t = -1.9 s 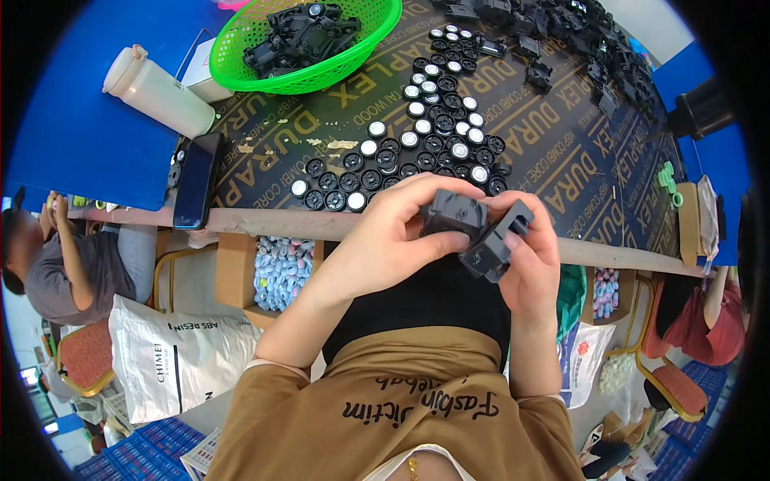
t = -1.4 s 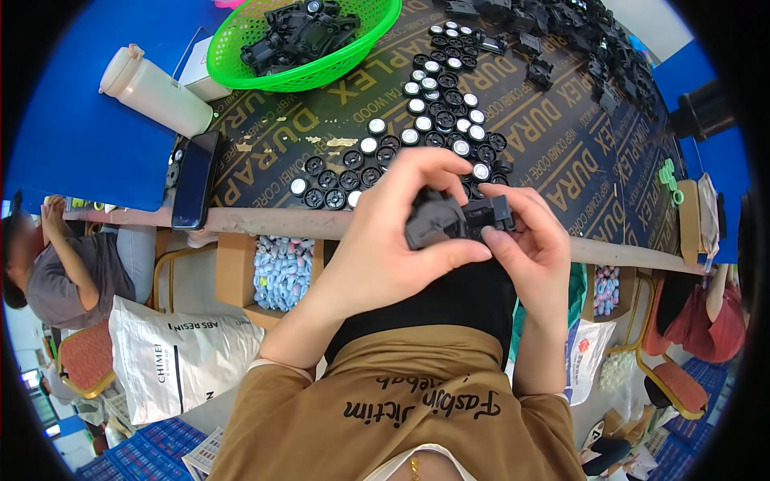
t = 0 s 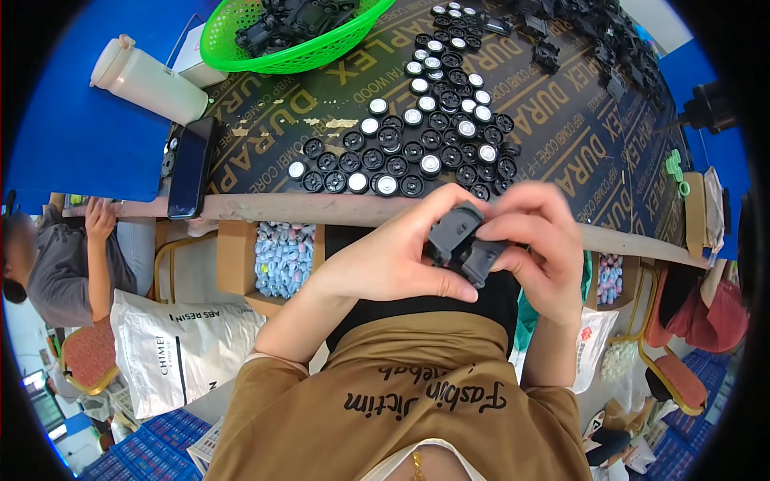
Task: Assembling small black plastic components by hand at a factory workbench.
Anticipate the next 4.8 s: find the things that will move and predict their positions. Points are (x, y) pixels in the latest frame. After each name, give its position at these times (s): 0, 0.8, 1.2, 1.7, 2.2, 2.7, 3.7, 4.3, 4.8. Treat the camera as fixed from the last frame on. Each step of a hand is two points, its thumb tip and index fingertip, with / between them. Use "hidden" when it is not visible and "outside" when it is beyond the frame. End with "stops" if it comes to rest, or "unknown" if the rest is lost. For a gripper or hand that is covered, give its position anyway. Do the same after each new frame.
black plastic toy chassis: (454, 231) (417, 209) (424, 213) (451, 267) (440, 222) (450, 192) (469, 220) (454, 156) (470, 175)
black plastic toy chassis: (481, 259) (459, 215) (470, 206) (479, 236) (475, 201) (470, 226) hidden (419, 129) (406, 138)
black wheel with silver hub: hidden hidden (528, 183) (498, 229) (489, 190) hidden hidden hidden hidden
black wheel with silver hub: hidden hidden hidden hidden hidden (538, 146) (493, 214) (470, 125) (458, 138)
left hand: (471, 301)/(489, 210) (471, 262)/(460, 166) (471, 244)/(474, 169) (480, 251)/(492, 196) (482, 234)/(501, 168) (487, 203)/(484, 193) (478, 222)/(474, 208) (445, 146)/(468, 115) (444, 149)/(453, 127)
right hand: (488, 255)/(489, 231) (536, 162)/(532, 145) (530, 187)/(530, 163) (504, 228)/(492, 167) (525, 155)/(513, 130) (534, 162)/(530, 132) (495, 219)/(488, 173) (507, 194)/(514, 168) (510, 177)/(515, 163)

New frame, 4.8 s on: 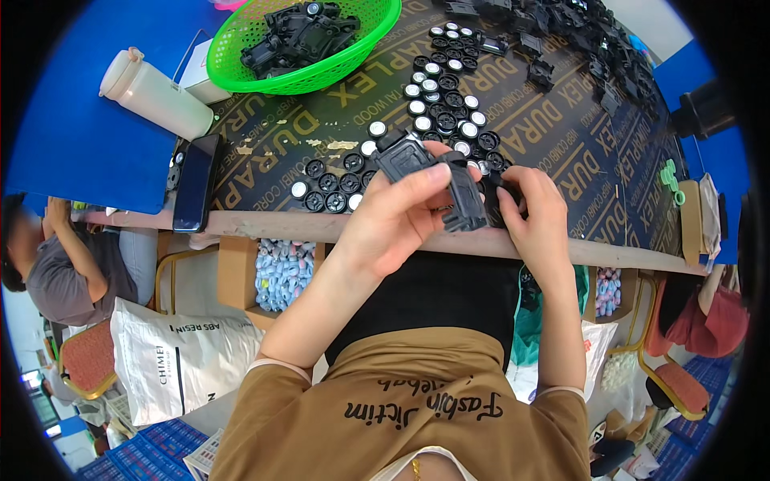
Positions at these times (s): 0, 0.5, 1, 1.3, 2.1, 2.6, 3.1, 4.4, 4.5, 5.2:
black plastic toy chassis: (463, 195) (441, 169) (490, 143) (491, 159) (419, 92) hidden hidden hidden hidden hidden
black plastic toy chassis: (403, 160) (393, 147) (435, 129) (434, 132) (384, 108) (386, 46) (472, 160) hidden hidden hidden
black plastic toy chassis: (492, 46) (492, 46) (492, 46) (492, 46) (492, 46) (492, 46) (492, 46) (492, 46) (492, 46) (523, 51)
black wheel with silver hub: hidden hidden hidden (424, 124) (391, 112) (435, 116) (471, 122) hidden hidden hidden
black wheel with silver hub: (452, 160) (470, 135) (485, 114) (488, 125) hidden hidden hidden hidden hidden hidden
black wheel with silver hub: hidden (540, 167) (521, 186) (503, 204) hidden hidden hidden hidden hidden hidden
black wheel with silver hub: hidden (542, 189) (546, 208) (549, 225) (541, 190) (539, 200) (510, 220) hidden hidden hidden
left hand: (438, 170)/(447, 149) (410, 132)/(432, 127) (448, 97)/(482, 114) (457, 100)/(490, 128) (445, 81)/(414, 56) (412, 39)/(429, 33) (442, 98)/(490, 109) outside (426, 5)/outside (533, 48)/(533, 37)
right hand: (504, 194)/(508, 181) (551, 170)/(535, 161) (525, 157)/(522, 149) (500, 209)/(521, 192) (505, 187)/(535, 168) (531, 195)/(523, 187) (504, 228)/(516, 210) (502, 175)/(490, 140) (502, 174)/(488, 141) (533, 144)/(523, 134)

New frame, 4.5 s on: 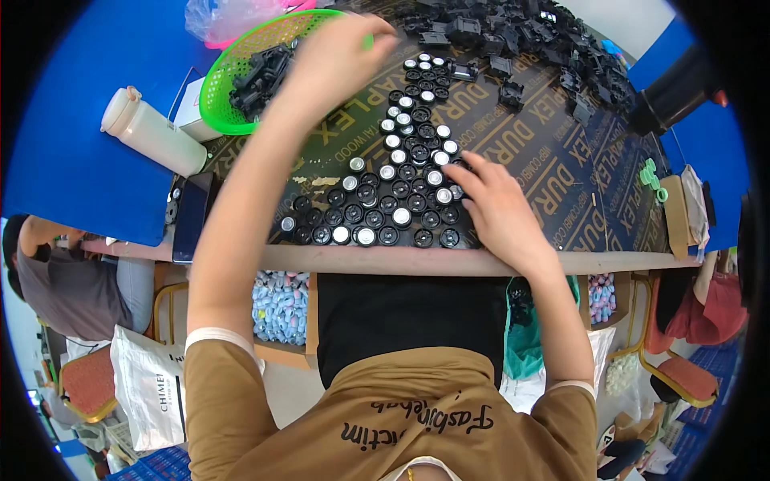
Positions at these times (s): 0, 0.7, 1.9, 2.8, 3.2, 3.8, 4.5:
black plastic toy chassis: (463, 72) (481, 78) (441, 274) (413, 196) (408, 190) (433, 212) hidden
black wheel with silver hub: hidden (497, 170) (474, 273) (420, 184) (408, 157) (427, 170) hidden
black wheel with silver hub: hidden (500, 189) (488, 253) (485, 225) (492, 223) (441, 251) hidden
left hand: (393, 42)/(388, 27) (494, 73)/(495, 61) (462, 300)/(463, 232) (427, 217)/(424, 150) (377, 150)/(418, 148) (396, 165)/(440, 161) (309, 32)/(288, 10)
right hand: (475, 198)/(459, 168) (504, 165)/(492, 157) (484, 277)/(473, 244) (486, 224)/(469, 209) (485, 228)/(479, 220) (442, 249)/(451, 233) (511, 189)/(505, 175)

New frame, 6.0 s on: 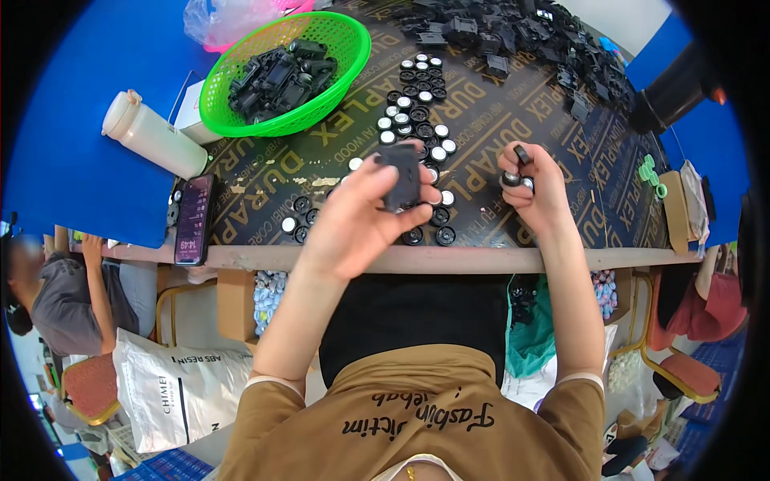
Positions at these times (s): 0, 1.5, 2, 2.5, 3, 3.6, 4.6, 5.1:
black plastic toy chassis: (399, 176) (417, 176) (416, 182) (431, 198) (293, 42) hidden hidden hidden
black plastic toy chassis: hidden hidden hidden hidden hidden hidden (391, 208) (437, 203)
black wheel with silver hub: (521, 154) (416, 147) (408, 151) (416, 161) (298, 31) hidden hidden hidden
black wheel with silver hub: (510, 179) (470, 208) (461, 222) (444, 231) hidden hidden hidden hidden
black wheel with silver hub: (527, 185) hidden (503, 231) (493, 242) (488, 210) hidden hidden hidden
left hand: (384, 162)/(416, 144) (379, 141)/(422, 135) (375, 151)/(418, 144) (377, 166)/(422, 146) (305, 32)/(296, 10) (437, 43)/(435, 28) (374, 191)/(403, 163) (456, 223)/(445, 166)
right hand: (519, 146)/(518, 160) (478, 192)/(479, 169) (454, 228)/(470, 212) (448, 225)/(464, 207) (491, 208)/(490, 196) (434, 200)/(445, 184) (468, 201)/(469, 182) (509, 154)/(489, 162)

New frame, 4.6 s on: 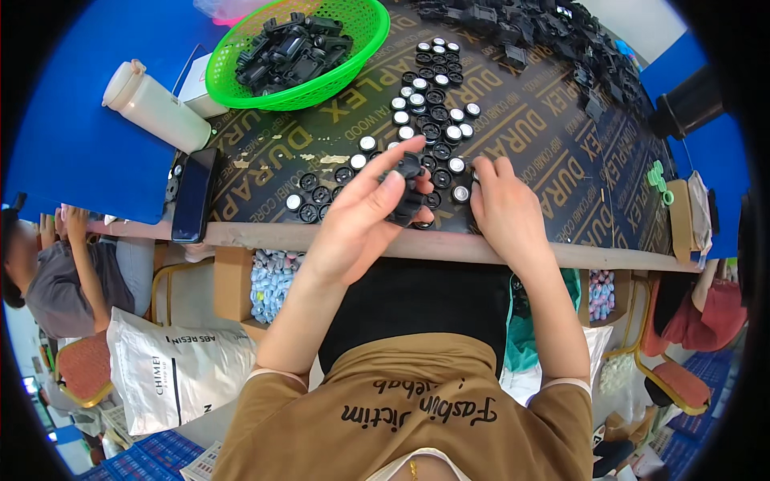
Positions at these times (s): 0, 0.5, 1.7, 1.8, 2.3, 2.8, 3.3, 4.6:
black plastic toy chassis: (407, 190) (453, 188) (473, 233) (480, 241) (438, 166) (450, 171) (461, 192) hidden
black wheel with silver hub: hidden (514, 148) (493, 224) (496, 228) (444, 151) (447, 141) (454, 151) hidden
black wheel with silver hub: hidden (519, 173) (510, 208) (508, 205) (497, 192) (465, 218) (470, 238) hidden
left hand: (392, 171)/(421, 145) (471, 210)/(464, 152) (482, 251)/(500, 195) (477, 254)/(503, 202) (437, 155)/(458, 139) (413, 131)/(456, 135) (413, 140)/(466, 140) (511, 51)/(505, 44)
right hand: (480, 190)/(483, 171) (527, 146)/(506, 152) (493, 225)/(498, 197) (492, 225)/(496, 198) (509, 178)/(490, 180) (458, 229)/(465, 210) (465, 240)/(483, 229) (482, 140)/(480, 126)

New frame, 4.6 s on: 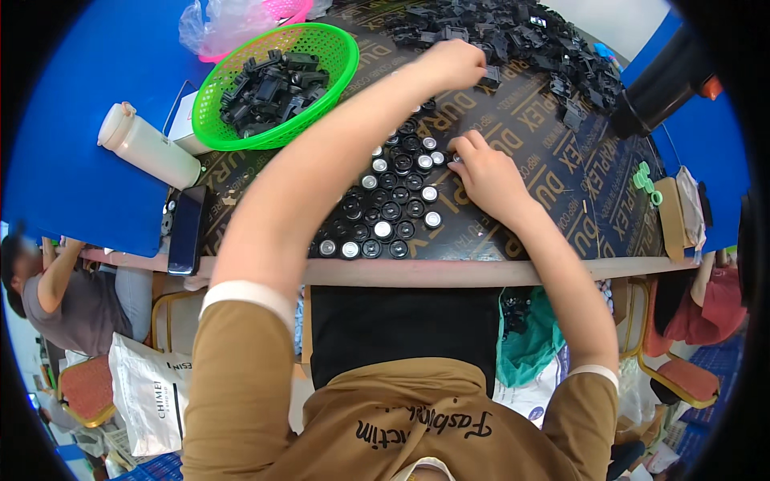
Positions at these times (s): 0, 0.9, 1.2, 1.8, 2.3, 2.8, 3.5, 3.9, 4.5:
black plastic toy chassis: (490, 78) (419, 245) (419, 274) (423, 236) (403, 189) (415, 199) (412, 227) (269, 60) hidden
black wheel with silver hub: hidden (481, 230) (462, 274) (448, 225) (399, 157) (408, 167) (410, 195) hidden hidden
black wheel with silver hub: hidden (524, 223) (509, 240) (488, 230) (474, 224) (440, 256) (421, 255) hidden hidden
left hand: (486, 70)/(480, 64) (441, 297)/(445, 193) (439, 325)/(445, 223) (441, 266)/(440, 183) (372, 156)/(405, 159) (381, 165)/(418, 165) (376, 196)/(416, 184) (284, 52)/(276, 33) (464, 47)/(463, 29)
right hand: (459, 164)/(457, 150) (471, 240)/(487, 202) (459, 276)/(462, 235) (474, 220)/(462, 189) (475, 224)/(463, 205) (431, 265)/(430, 240) (414, 258)/(427, 235) (411, 96)/(409, 72) (443, 158)/(437, 141)

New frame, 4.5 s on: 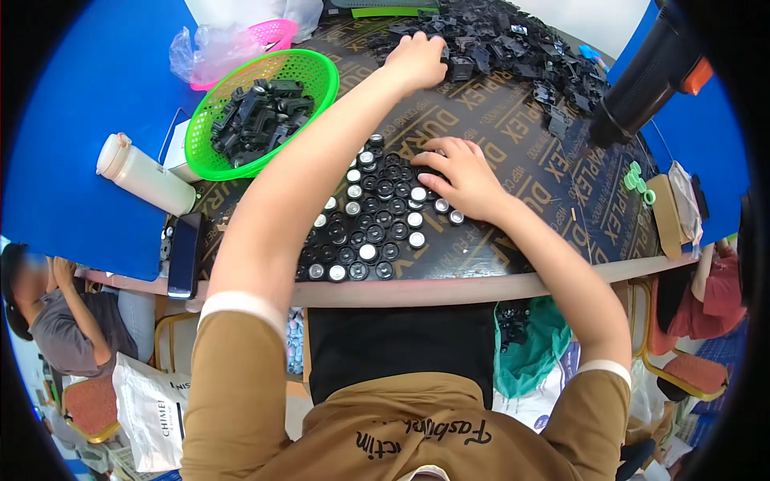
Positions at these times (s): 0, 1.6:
black plastic toy chassis pieces: (443, 53) (345, 192)
left hand: (444, 64)/(442, 46) (365, 189)/(375, 160)
right hand: (426, 177)/(421, 161) (524, 156)/(512, 150)

